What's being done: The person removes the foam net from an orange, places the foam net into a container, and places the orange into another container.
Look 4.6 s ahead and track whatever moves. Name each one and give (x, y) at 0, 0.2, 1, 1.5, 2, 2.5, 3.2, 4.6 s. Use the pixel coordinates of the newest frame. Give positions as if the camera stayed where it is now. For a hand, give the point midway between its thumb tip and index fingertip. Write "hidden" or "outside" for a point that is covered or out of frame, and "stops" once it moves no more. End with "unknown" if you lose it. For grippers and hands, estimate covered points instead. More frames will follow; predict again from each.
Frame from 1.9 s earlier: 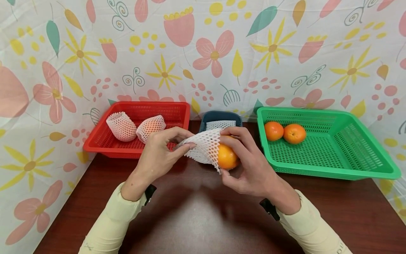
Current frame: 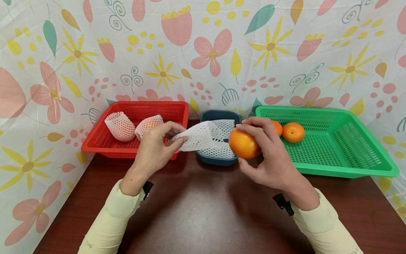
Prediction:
orange: (244, 143) (250, 139) (267, 128) (274, 123) (276, 122) (278, 125) (274, 133) (274, 143)
white foam net: (198, 137) (199, 136) (207, 137) (209, 141) (216, 142) (219, 141) (221, 136) (224, 139)
left hand: (193, 137) (194, 138) (199, 140) (203, 142) (213, 142) (216, 142) (217, 139) (220, 142)
right hand: (246, 144) (251, 139) (269, 127) (276, 123) (277, 120) (280, 122) (278, 132) (279, 139)

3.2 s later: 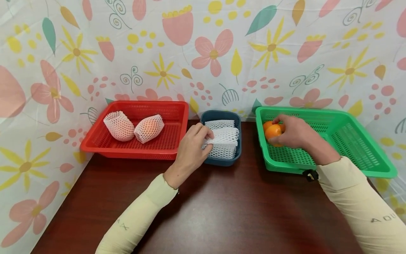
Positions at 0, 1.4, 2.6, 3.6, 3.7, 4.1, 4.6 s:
orange: (275, 133) (274, 144) stops
left hand: (218, 139) (220, 143) (223, 147) (216, 139) (216, 139) (211, 138) (196, 134)
right hand: (278, 132) (279, 140) (279, 138) (280, 123) (278, 124) (266, 127) (254, 130)

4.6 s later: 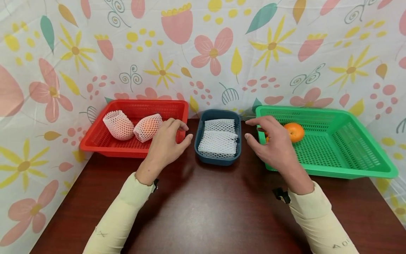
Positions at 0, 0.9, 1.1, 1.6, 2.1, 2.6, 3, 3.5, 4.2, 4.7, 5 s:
white foam net: (147, 127) (147, 127) (147, 127) (147, 127) (147, 127) (147, 127) (147, 127) (147, 127) (147, 127) (147, 127) (156, 128)
left hand: (195, 133) (176, 131) (173, 130) (167, 129) (162, 124) (161, 119) (161, 114) (163, 112) (162, 120) (161, 123) (161, 124)
right hand: (254, 129) (230, 135) (222, 137) (208, 141) (195, 148) (187, 150) (182, 151) stops

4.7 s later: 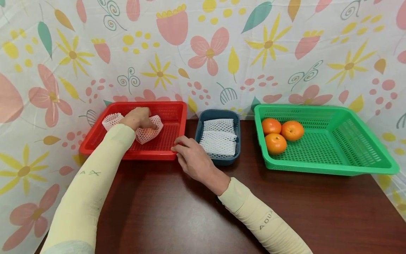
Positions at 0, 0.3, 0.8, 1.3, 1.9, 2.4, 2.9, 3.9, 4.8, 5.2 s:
orange: (148, 130) (148, 129) (149, 129) (148, 129) (148, 123) (152, 118) (157, 114) (164, 120) (163, 130) (172, 136)
white foam net: (148, 131) (148, 130) (149, 130) (147, 129) (148, 123) (151, 118) (155, 113) (159, 119) (166, 128) (179, 135)
left hand: (160, 124) (160, 125) (161, 127) (161, 127) (162, 123) (165, 118) (170, 115) (184, 120) (190, 129) (197, 134)
right hand: (181, 152) (181, 152) (181, 152) (181, 152) (181, 152) (181, 152) (181, 151) (181, 152) (189, 155) (202, 160)

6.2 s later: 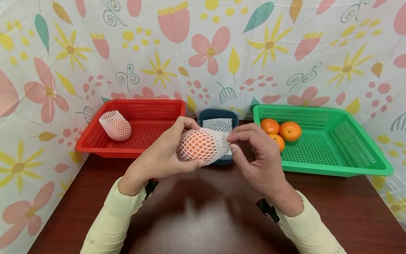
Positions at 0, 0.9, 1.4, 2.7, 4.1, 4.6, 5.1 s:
orange: (199, 146) (203, 150) (207, 153) (218, 155) (232, 147) (242, 139) (253, 130)
white foam net: (204, 145) (206, 150) (208, 152) (210, 151) (212, 142) (211, 138) (214, 135)
left hand: (207, 145) (212, 150) (216, 153) (217, 154) (205, 144) (202, 140) (204, 138)
right hand: (236, 143) (224, 155) (220, 159) (222, 160) (238, 148) (245, 139) (257, 131)

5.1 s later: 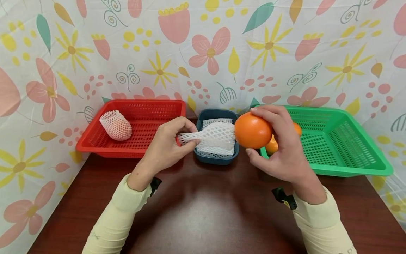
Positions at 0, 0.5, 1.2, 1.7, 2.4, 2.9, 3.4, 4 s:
orange: (253, 131) (267, 123) (283, 116) (298, 109) (313, 104) (322, 99) (326, 96) (320, 107)
white foam net: (214, 135) (216, 138) (220, 138) (219, 142) stops
left hand: (204, 138) (207, 139) (212, 139) (212, 144) (221, 150) (220, 153) stops
right hand: (256, 131) (270, 123) (287, 114) (304, 107) (319, 100) (329, 95) (333, 91) (326, 103)

